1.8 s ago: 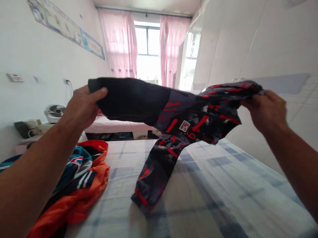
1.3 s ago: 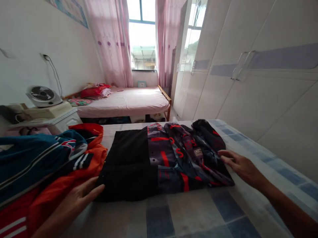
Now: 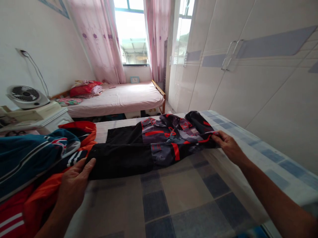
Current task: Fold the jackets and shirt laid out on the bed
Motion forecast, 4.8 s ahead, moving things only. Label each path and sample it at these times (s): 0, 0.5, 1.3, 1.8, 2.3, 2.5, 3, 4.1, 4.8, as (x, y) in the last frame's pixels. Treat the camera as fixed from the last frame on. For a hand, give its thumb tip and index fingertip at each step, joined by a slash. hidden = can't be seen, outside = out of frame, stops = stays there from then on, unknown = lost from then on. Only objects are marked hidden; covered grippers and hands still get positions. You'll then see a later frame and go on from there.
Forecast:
black and grey camouflage jacket with red print: (154, 144) (157, 163) (156, 162) (157, 160) (161, 159) (162, 157) (163, 155) (158, 161) (160, 160)
left hand: (96, 159)/(97, 156) (97, 181)/(95, 173) (107, 178)/(107, 175) (118, 183)/(121, 169) (158, 128)/(160, 127) (178, 124)/(179, 120) (182, 127)/(183, 123) (131, 147)/(136, 141) (115, 194)/(127, 183)
right hand: (211, 136)/(208, 136) (210, 151)/(209, 150) (190, 126)/(187, 125) (198, 147)/(195, 149) (198, 147)/(195, 149) (199, 147)/(195, 149) (199, 147)/(195, 149) (200, 148)/(196, 147) (210, 164)/(201, 163)

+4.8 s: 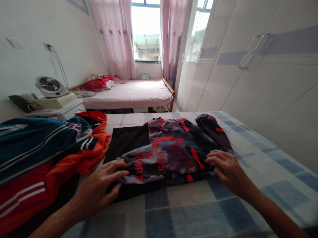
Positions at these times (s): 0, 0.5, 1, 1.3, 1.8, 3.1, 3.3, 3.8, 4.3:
black and grey camouflage jacket with red print: (164, 153) (161, 154) (162, 153) (162, 152) (162, 152) (163, 156) (164, 157) (160, 159) (163, 158)
left hand: (120, 178)/(131, 170) (120, 142)/(123, 139) (124, 130)/(122, 127) (123, 127)/(121, 125) (114, 134)/(117, 133) (132, 161)/(126, 147) (132, 161)/(126, 148) (119, 153)/(121, 147) (133, 143)/(132, 140)
right hand: (215, 164)/(206, 162) (184, 143)/(179, 142) (184, 119)/(185, 119) (185, 119)/(186, 120) (198, 122)/(196, 121) (160, 116)/(161, 116) (172, 102)/(172, 102) (192, 141)/(183, 135) (195, 139)/(193, 140)

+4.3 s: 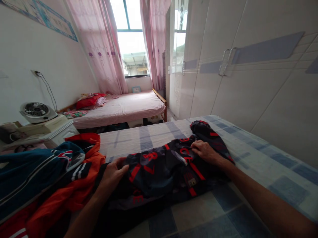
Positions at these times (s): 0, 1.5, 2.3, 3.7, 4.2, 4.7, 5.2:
left hand: (130, 164)/(128, 160) (105, 180)/(107, 170) (137, 182)/(139, 169) (141, 181)/(140, 167) stops
right hand: (193, 148)/(191, 150) (176, 163)/(173, 152) (201, 126)/(207, 125) unknown

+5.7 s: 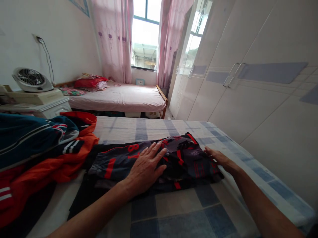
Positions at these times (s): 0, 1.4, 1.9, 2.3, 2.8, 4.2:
black and grey camouflage jacket with red print: (152, 165) (118, 173) (136, 166) (143, 168) (143, 171) (147, 167)
left hand: (162, 165)/(164, 150) (83, 224)/(96, 212) (112, 153)/(117, 152) (129, 155)/(130, 142) (137, 173)/(142, 158) (153, 132)/(148, 135)
right hand: (205, 146)/(202, 152) (135, 135)/(139, 129) (163, 142)/(160, 143) (165, 158)/(167, 140) (165, 140)/(162, 140) (158, 132)/(157, 132)

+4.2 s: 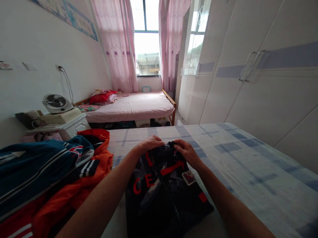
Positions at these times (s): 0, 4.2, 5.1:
black and grey camouflage jacket with red print: (166, 188) hidden (275, 178)
teal jacket with white stripes: (37, 171) outside hidden
left hand: (167, 144)/(162, 149) (24, 174)/(3, 162) (70, 169)/(83, 156)
right hand: (173, 145)/(172, 145) (188, 173)/(182, 166) (187, 176)/(181, 172)

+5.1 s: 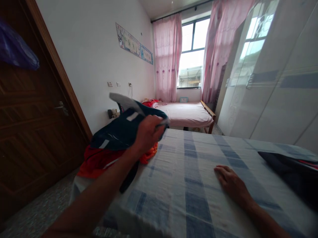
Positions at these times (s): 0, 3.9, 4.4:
teal jacket with white stripes: (127, 127) (188, 182) (173, 142)
right hand: (219, 174)/(213, 170) (243, 151)/(245, 151) (297, 136)/(309, 133)

